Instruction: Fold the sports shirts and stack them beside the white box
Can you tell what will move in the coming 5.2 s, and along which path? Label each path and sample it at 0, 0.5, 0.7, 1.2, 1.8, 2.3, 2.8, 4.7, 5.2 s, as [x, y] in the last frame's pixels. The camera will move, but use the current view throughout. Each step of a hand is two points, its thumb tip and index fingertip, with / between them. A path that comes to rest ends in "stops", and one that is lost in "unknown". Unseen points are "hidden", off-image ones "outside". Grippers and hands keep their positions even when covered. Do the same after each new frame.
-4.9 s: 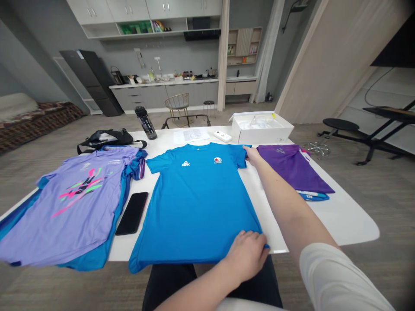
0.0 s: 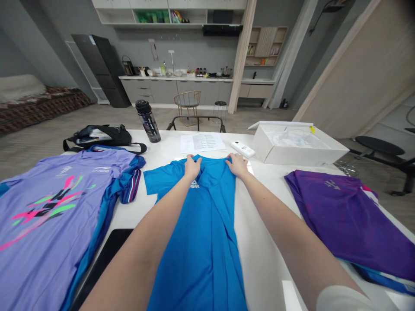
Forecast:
blue sports T-shirt: [201, 223] [199, 230] [195, 238] [195, 248] [189, 266] [186, 252] [186, 242] [190, 240] [195, 239]
right hand: [227, 160]/[228, 158] [218, 225]/[233, 229] [220, 272]/[237, 270] outside outside [239, 251]/[241, 250] [226, 166]/[222, 160] [197, 174]/[202, 168] [213, 163]/[211, 158]

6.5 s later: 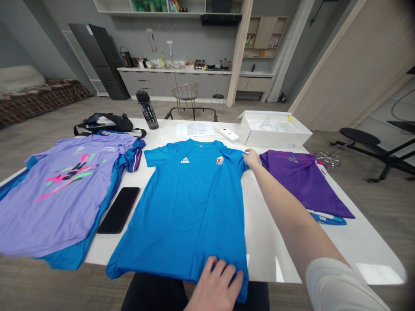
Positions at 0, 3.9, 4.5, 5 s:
blue sports T-shirt: [195, 202] [183, 196] [186, 198] [193, 201]
left hand: [239, 281]/[242, 272] [204, 259]/[208, 252] [218, 267]/[220, 244] unknown
right hand: [243, 155]/[244, 152] [193, 160]/[195, 155] [210, 147]/[214, 145] [217, 140]/[220, 141]

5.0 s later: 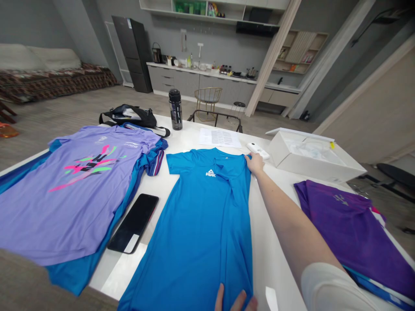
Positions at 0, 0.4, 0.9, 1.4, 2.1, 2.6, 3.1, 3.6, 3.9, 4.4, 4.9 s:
blue sports T-shirt: [207, 218] [208, 217] [206, 223] [205, 221] [206, 219] [214, 219] [212, 218] [214, 219] [213, 218] [213, 211] [208, 214]
right hand: [246, 156]/[248, 156] [227, 164]/[230, 164] [221, 164]/[224, 166] [218, 167]/[216, 166] [218, 168]/[215, 163] [219, 164]/[213, 160] [219, 162]/[212, 159] [227, 158]/[225, 152] [236, 165]/[236, 160] [247, 159]/[248, 160] [211, 157]/[210, 158]

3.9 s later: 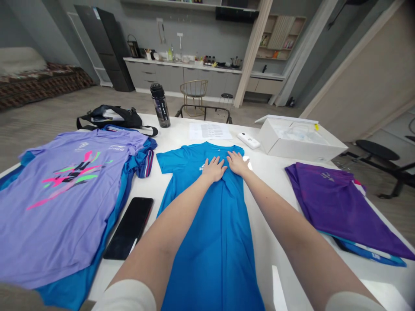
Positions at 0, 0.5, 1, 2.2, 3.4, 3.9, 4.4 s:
blue sports T-shirt: [211, 211] [211, 204] [206, 208] [204, 210] [205, 224] [208, 218] [220, 220]
left hand: [226, 166]/[224, 160] [209, 148]/[211, 148] [178, 152]/[171, 149] [194, 167]/[191, 151] [143, 291]/[139, 302] outside/[158, 309] outside
right hand: [228, 156]/[228, 152] [239, 150]/[239, 150] [202, 152]/[201, 152] [198, 137]/[194, 142] unknown

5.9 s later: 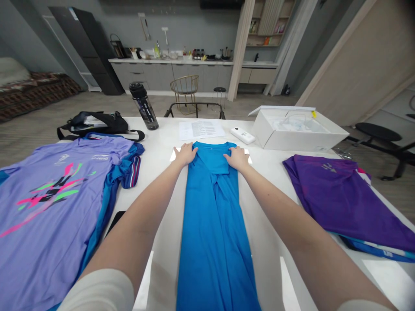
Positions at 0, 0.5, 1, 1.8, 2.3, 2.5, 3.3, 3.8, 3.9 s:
blue sports T-shirt: [214, 209] [214, 204] [216, 220] [213, 244] [210, 244] [211, 242] [209, 239] [211, 236] [211, 236]
left hand: [197, 148]/[194, 145] [188, 144]/[190, 140] [212, 221]/[217, 215] outside outside outside outside outside outside
right hand: [225, 154]/[228, 150] [223, 147]/[225, 147] [210, 173]/[210, 170] [205, 223]/[208, 207] [198, 219]/[203, 211] [201, 230]/[203, 218] [225, 220]/[227, 215] [227, 199]/[226, 204] [226, 201]/[226, 203]

